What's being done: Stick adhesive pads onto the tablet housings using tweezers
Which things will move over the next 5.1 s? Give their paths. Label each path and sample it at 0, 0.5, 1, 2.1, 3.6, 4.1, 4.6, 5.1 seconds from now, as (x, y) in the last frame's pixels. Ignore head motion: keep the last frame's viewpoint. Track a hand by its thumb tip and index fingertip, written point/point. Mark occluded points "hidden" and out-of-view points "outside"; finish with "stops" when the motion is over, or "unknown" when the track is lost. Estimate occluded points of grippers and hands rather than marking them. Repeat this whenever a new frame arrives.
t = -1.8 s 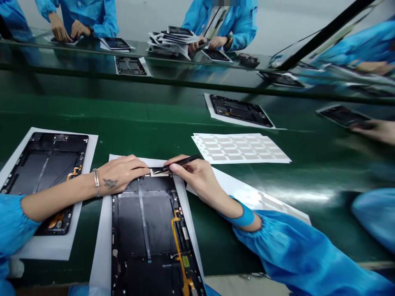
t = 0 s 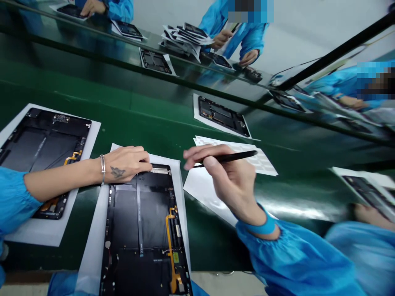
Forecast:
black tweezers: (225, 158) (159, 166) (174, 163) (244, 162) (304, 177) (356, 180) (334, 214) (319, 204)
black tablet housing on white liner: (222, 117) (222, 117) (222, 117) (222, 117) (201, 89) (178, 116) (158, 186) (144, 235)
left hand: (138, 166)/(146, 172) (135, 163)/(142, 171) (137, 164)/(145, 170) (138, 161)/(147, 148) (176, 83)/(170, 76) (216, 71)/(187, 70) unknown
right hand: (190, 159)/(181, 162) (156, 169)/(155, 173) (172, 167)/(169, 173) (229, 156)/(208, 159) (298, 170)/(262, 166) (364, 172)/(312, 162) (329, 211)/(297, 206) (308, 197)/(288, 202)

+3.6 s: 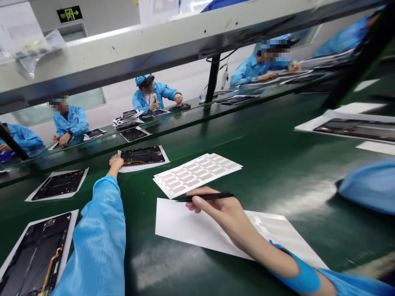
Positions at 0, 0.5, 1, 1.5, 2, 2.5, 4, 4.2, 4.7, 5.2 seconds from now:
black tweezers: (206, 197) (234, 184) (288, 212) (272, 206) (272, 205) (242, 203) (136, 212) (136, 212) (138, 212) (132, 222)
black tablet housing on white liner: (142, 156) (103, 199) (111, 251) outside stops
small white adhesive pad: hidden hidden (254, 224) (254, 224) (257, 222) (206, 220) (128, 235) stops
left hand: (129, 159)/(124, 157) (89, 188)/(92, 183) unknown
right hand: (190, 197)/(187, 199) (221, 181)/(213, 180) (273, 211)/(270, 215) (255, 204)/(261, 214) (252, 208)/(261, 216) (228, 195)/(230, 202) (127, 215)/(135, 221) (127, 215)/(135, 221) (128, 215)/(137, 223) (122, 226)/(128, 231)

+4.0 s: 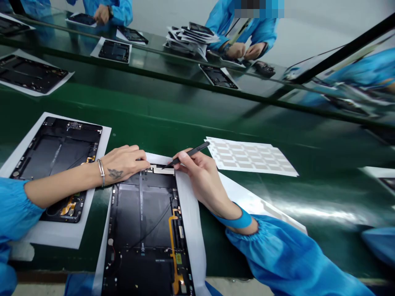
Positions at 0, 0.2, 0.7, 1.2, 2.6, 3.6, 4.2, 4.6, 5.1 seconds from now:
black tweezers: (188, 154) (188, 153) (188, 154) (178, 161) (200, 162) (210, 152) (181, 163) (182, 167) (215, 161)
left hand: (144, 167)/(144, 169) (144, 167)/(144, 169) (141, 166)/(148, 167) (142, 166)/(147, 167) (144, 168)/(153, 169) (144, 167)/(158, 168) (133, 170)/(146, 172) (135, 172)/(148, 173) (143, 168)/(149, 168)
right hand: (178, 152)/(176, 161) (178, 152)/(175, 160) (176, 153)/(174, 162) (168, 160)/(162, 166) (188, 160)/(181, 167) (197, 151)/(187, 154) (172, 163)/(164, 170) (171, 168)/(166, 172) (203, 161)/(195, 161)

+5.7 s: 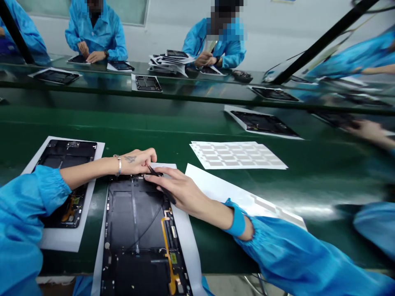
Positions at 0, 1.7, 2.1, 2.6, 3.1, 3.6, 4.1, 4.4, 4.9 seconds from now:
black tweezers: (162, 184) (234, 100) (259, 119) (311, 156) outside (333, 195) (318, 190) (315, 185) (348, 178)
black tablet housing on white liner: (142, 238) (103, 95) (82, 96) (37, 112) stops
black tablet housing on white liner: (264, 123) (259, 109) (245, 110) (171, 127) (160, 173) (146, 229) stops
small white adhesive pad: hidden hidden hidden hidden (274, 198) (274, 198) (274, 198) (280, 200) (299, 180)
left hand: (152, 172)/(154, 165) (71, 80)/(71, 99) (77, 89)/(74, 79) (156, 129)/(160, 132) unknown
right hand: (159, 185)/(145, 180) (227, 102)/(233, 99) (206, 109)/(211, 104) (209, 125)/(203, 109) outside/(352, 217) (328, 189)/(295, 191) (306, 180)/(290, 191) (305, 179)/(289, 191) (368, 169)/(339, 184)

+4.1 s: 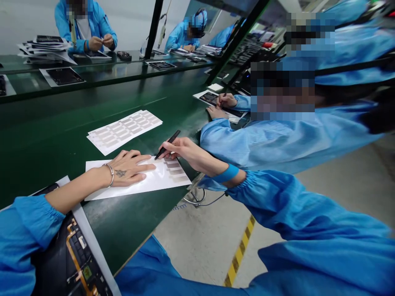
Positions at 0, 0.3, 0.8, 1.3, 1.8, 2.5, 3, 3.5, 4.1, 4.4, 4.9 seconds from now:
black tweezers: (167, 145) (163, 144) (162, 137) (44, 185) (47, 181) (44, 182) (47, 182) (45, 182) (44, 181) (44, 181) (51, 173)
small white adhesive pad: (160, 161) (158, 161) (151, 147) (41, 216) (56, 206) (53, 208) (52, 208) (50, 209) (48, 210) (45, 211) (42, 213)
left hand: (144, 175)/(155, 168) (144, 174)/(156, 169) (139, 180)/(149, 169) (23, 228)/(31, 218) (30, 226)/(47, 214) (29, 226)/(45, 214) (30, 226)/(45, 215) (30, 226)/(45, 214) (30, 228)/(45, 213) (26, 231)/(40, 217) (26, 232)/(44, 213)
right hand: (159, 142)/(160, 152) (156, 143)/(158, 152) (161, 129)/(163, 141) (23, 193)/(52, 193) (31, 187)/(60, 192) (27, 189)/(58, 193) (29, 188)/(58, 192) (27, 188)/(57, 192) (25, 188)/(56, 193) (26, 189)/(56, 193) (28, 187)/(50, 190)

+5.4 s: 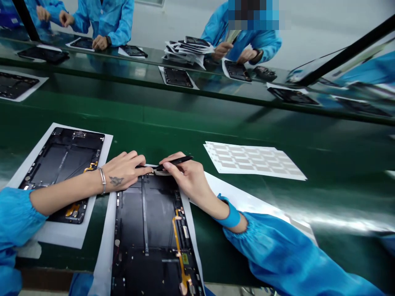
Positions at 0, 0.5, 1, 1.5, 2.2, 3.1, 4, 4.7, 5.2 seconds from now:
black tweezers: (173, 163) (177, 163) (189, 189) (186, 191) (200, 162) (211, 155) (182, 169) (226, 161) (195, 177)
left hand: (135, 174)/(149, 171) (137, 173)/(149, 173) (141, 171)/(152, 172) (143, 173)/(153, 173) (144, 172)/(154, 171) (148, 170)/(166, 169) (138, 179)/(151, 177) (146, 171)/(150, 170) (169, 170)/(165, 161)
right hand: (163, 161)/(160, 171) (170, 162)/(164, 169) (175, 187)/(167, 183) (175, 188)/(167, 184) (190, 159)/(184, 168) (198, 153)/(186, 157) (172, 169)/(169, 176) (211, 160)/(199, 162) (183, 174)/(172, 170)

